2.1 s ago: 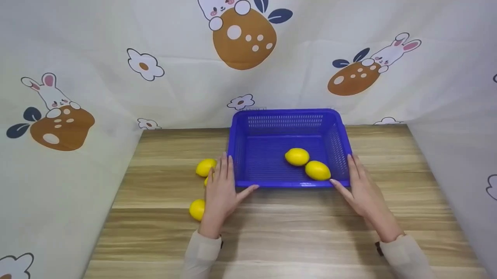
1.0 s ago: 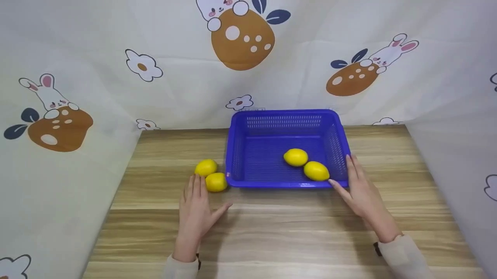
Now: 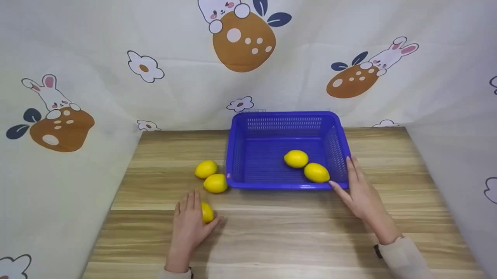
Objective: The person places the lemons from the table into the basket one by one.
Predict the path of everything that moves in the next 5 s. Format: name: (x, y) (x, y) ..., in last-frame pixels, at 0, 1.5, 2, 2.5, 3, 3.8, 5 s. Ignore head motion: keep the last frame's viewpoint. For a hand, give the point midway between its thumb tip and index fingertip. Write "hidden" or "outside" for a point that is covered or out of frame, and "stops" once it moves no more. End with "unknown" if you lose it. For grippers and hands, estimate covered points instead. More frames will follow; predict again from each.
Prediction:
yellow lemon: (203, 212) (203, 214) (204, 214) (207, 212) (214, 211) (228, 202) (247, 181)
left hand: (207, 206) (206, 214) (205, 214) (208, 212) (215, 210) (230, 202) (252, 181)

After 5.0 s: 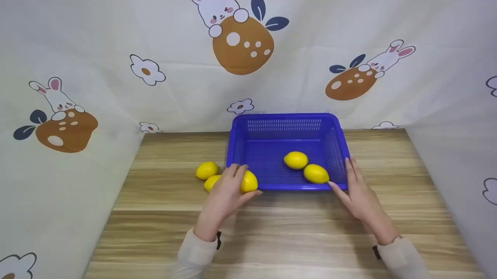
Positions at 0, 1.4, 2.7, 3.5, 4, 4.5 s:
yellow lemon: (246, 181) (257, 167) (256, 167) (258, 172) stops
left hand: (251, 182) (261, 168) stops

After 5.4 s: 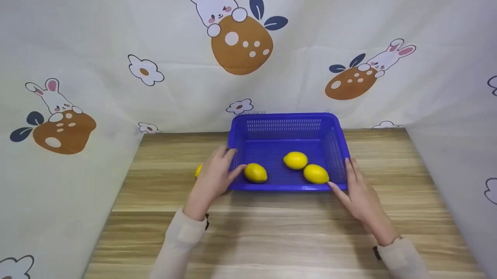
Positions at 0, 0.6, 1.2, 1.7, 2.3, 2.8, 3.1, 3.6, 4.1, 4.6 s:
left hand: (237, 161) (214, 174) (212, 185) (217, 186) (218, 185) (219, 184) (219, 185) (216, 187) (213, 186) (210, 183)

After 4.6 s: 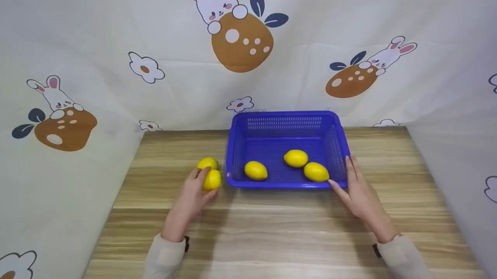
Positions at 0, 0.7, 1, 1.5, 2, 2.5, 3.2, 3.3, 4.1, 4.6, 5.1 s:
yellow lemon: (210, 180) (220, 169) (229, 163) (241, 157) (247, 154) (255, 153) (260, 153) stops
left hand: (210, 181) (220, 170) (228, 165) (242, 158) (248, 155) (256, 154) (260, 155) (260, 155) (263, 155) (263, 156) (264, 152)

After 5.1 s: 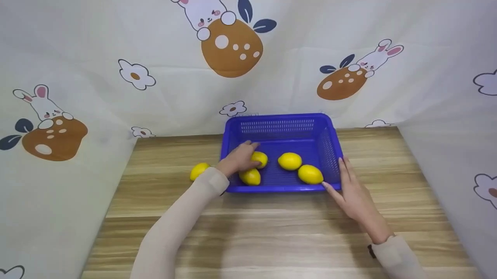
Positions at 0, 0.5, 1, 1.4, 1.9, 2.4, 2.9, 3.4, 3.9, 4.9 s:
left hand: (258, 155) (251, 148) (240, 148) (230, 150) (222, 154) (211, 159) (204, 164) (202, 168) (202, 171) (200, 167)

